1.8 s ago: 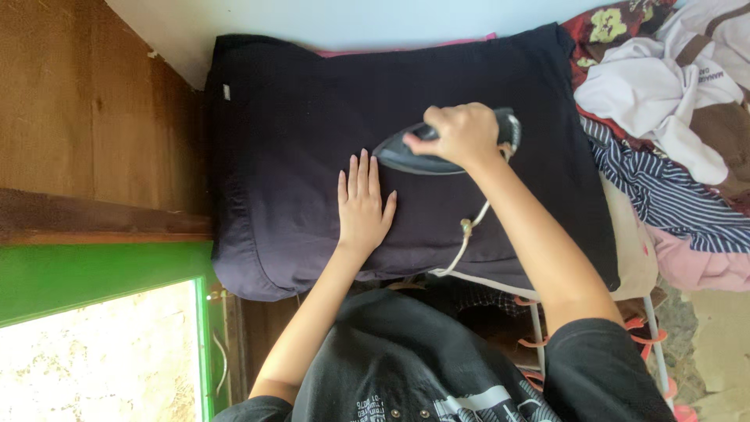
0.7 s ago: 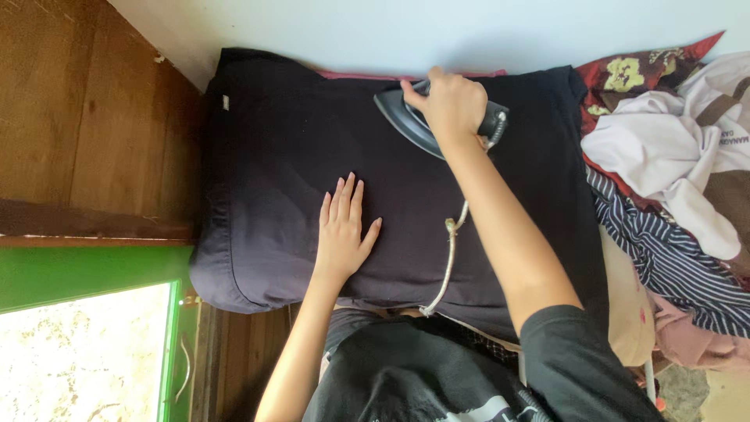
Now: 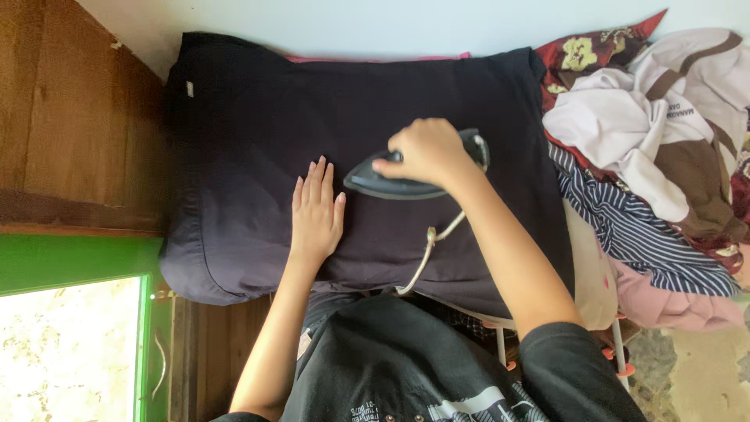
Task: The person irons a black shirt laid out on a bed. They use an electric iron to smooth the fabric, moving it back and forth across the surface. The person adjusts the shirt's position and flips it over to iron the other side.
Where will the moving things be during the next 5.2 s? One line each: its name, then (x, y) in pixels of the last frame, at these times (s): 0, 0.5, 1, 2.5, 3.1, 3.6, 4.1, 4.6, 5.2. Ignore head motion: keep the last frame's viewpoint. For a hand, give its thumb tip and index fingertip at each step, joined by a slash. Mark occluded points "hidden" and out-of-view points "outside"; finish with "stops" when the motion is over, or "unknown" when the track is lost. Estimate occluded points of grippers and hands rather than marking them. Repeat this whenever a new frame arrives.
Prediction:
dark grey electric iron: (418, 169) (456, 227) (510, 220) (481, 101) (481, 96) (485, 167) (487, 219) (517, 135) (514, 160)
left hand: (341, 193)/(329, 164) (343, 200)/(324, 168) (374, 218)/(375, 185) (370, 212)/(371, 178) (374, 211)/(375, 177) stops
right hand: (377, 169)/(402, 156) (416, 216)/(441, 207) (481, 205)/(512, 209) (468, 74)/(487, 82) (456, 65)/(478, 70) (460, 147)/(476, 144) (466, 208)/(494, 194) (523, 94)/(556, 96) (516, 119)/(548, 119)

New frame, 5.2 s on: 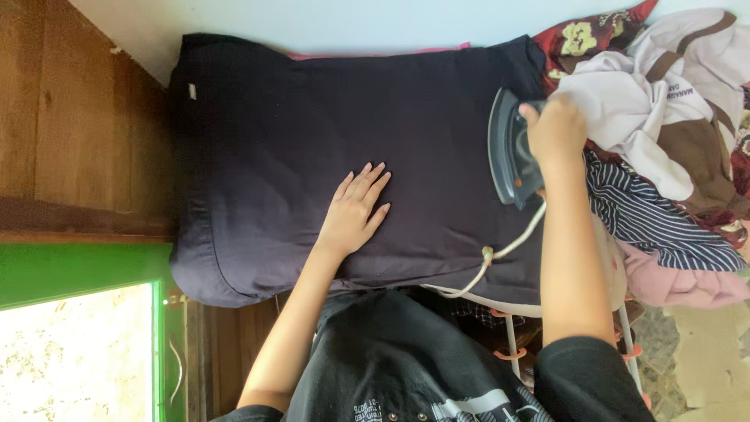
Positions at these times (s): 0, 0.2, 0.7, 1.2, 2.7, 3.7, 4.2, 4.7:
dark grey electric iron: (520, 147) (522, 179) (523, 246) (502, 225) (371, 215) (273, 209) (297, 198) (431, 203)
left hand: (386, 204)/(386, 171) (384, 206)/(384, 172) (339, 216)/(328, 181) (209, 234)/(171, 218) (174, 268)/(176, 278) (191, 254)/(153, 248) (243, 209)/(232, 189) (274, 208)/(252, 179)
right hand: (522, 105)/(554, 104) (521, 144)/(556, 145) (501, 244)/(536, 238) (477, 222)/(514, 218) (333, 219)/(369, 205) (228, 230)/(263, 205) (250, 204)/(279, 186) (399, 198)/(428, 187)

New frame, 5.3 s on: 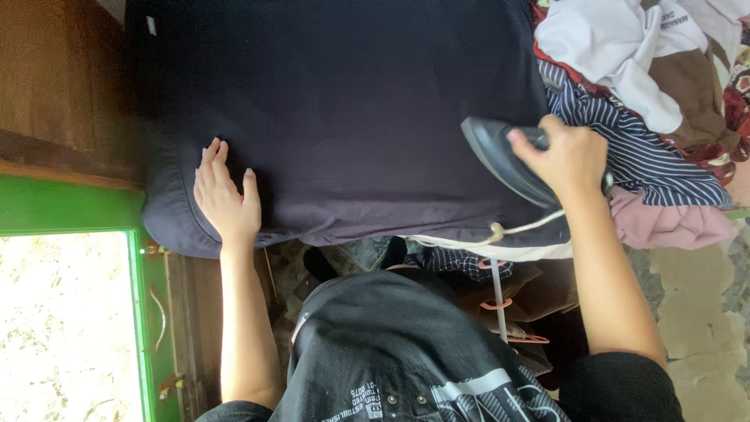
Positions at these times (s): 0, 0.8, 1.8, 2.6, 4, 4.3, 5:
dark grey electric iron: (532, 163) (490, 114) (485, 34) (372, 123) (279, 102) (302, 81) (374, 58)
left hand: (248, 171)/(222, 143) (256, 157)/(223, 128) (234, 156)/(202, 127) (221, 158)/(190, 126) (212, 162)/(191, 126) (211, 163)/(194, 129) (220, 160)/(200, 126)
right hand: (510, 135)/(546, 142) (455, 99)/(494, 84) (452, 7)/outside (337, 151)/(352, 119) (234, 113)/(262, 79) (260, 84)/(289, 56) (337, 44)/(365, 22)

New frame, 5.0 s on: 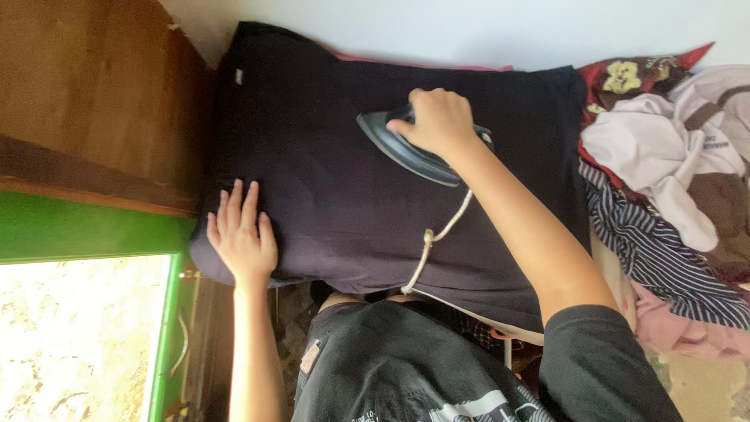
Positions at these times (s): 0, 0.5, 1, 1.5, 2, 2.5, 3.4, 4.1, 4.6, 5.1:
dark grey electric iron: (422, 144) (535, 151) (443, 210) (409, 200) (471, 232) (533, 253) (550, 246) (651, 238) (688, 253) (681, 254)
left hand: (264, 215)/(253, 183) (271, 212)/(259, 182) (258, 213)/(242, 180) (253, 211)/(237, 180) (252, 212)/(236, 181) (253, 211)/(238, 180) (257, 210)/(242, 182) (304, 230)/(294, 206) (323, 242)/(317, 217) (255, 284)/(233, 282)
right hand: (391, 128)/(419, 112) (520, 122)/(549, 119) (406, 218)/(423, 200) (367, 189)/(398, 176) (436, 208)/(471, 201) (512, 228)/(547, 233) (530, 217)/(565, 231) (733, 267)/(705, 269) outside/(733, 281) (681, 302)/(702, 296)

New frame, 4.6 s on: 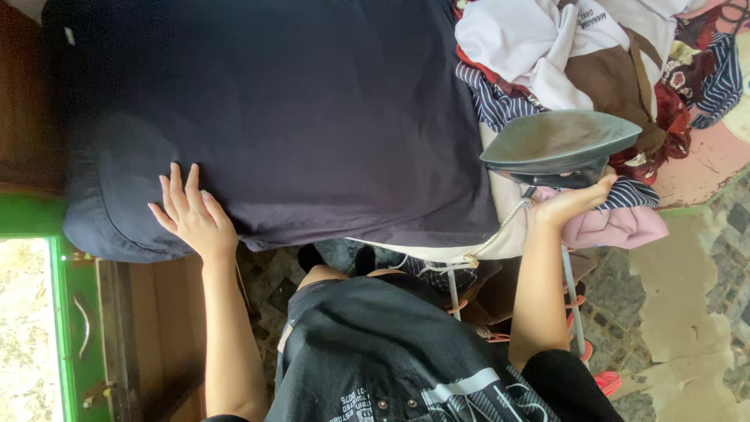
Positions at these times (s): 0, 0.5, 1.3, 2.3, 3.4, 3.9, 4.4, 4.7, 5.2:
dark grey electric iron: (561, 148) (543, 147) stops
black shirt: (275, 123) (275, 123) (239, 121) (203, 30) (259, 102) (267, 103) (254, 97) (226, 59) (241, 93)
left hand: (203, 193)/(193, 168) (148, 252)/(121, 255) (94, 258)/(105, 267) outside (47, 84)/(36, 74) (60, 6)/outside outside outside (31, 17)/outside
right hand: (615, 178)/(597, 165) (542, 187)/(559, 178) (414, 195)/(403, 183) (468, 49)/outside (460, 57)/(460, 54) (399, 8)/outside outside outside outside

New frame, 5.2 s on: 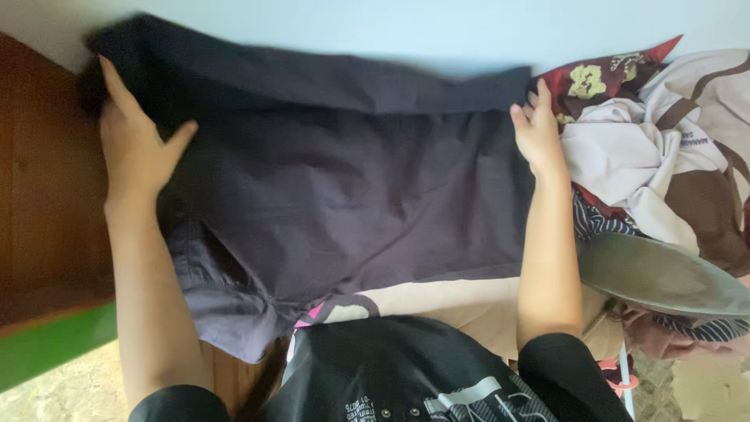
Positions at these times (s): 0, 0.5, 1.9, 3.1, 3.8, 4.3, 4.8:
black shirt: (340, 182) (340, 204) (356, 215) (366, 206) (375, 219) stops
left hand: (187, 125)/(100, 66) (175, 286)/(161, 286) (186, 311)/(157, 315) (360, 260)/(345, 216) (376, 283)/(352, 217) (389, 278)/(378, 229) (367, 288)/(344, 241)
right hand: (515, 106)/(541, 77) (532, 247)/(552, 247) (541, 237)/(554, 255) (551, 239)/(562, 241) (546, 258)/(577, 244) (413, 254)/(414, 226) (530, 229)/(549, 206)

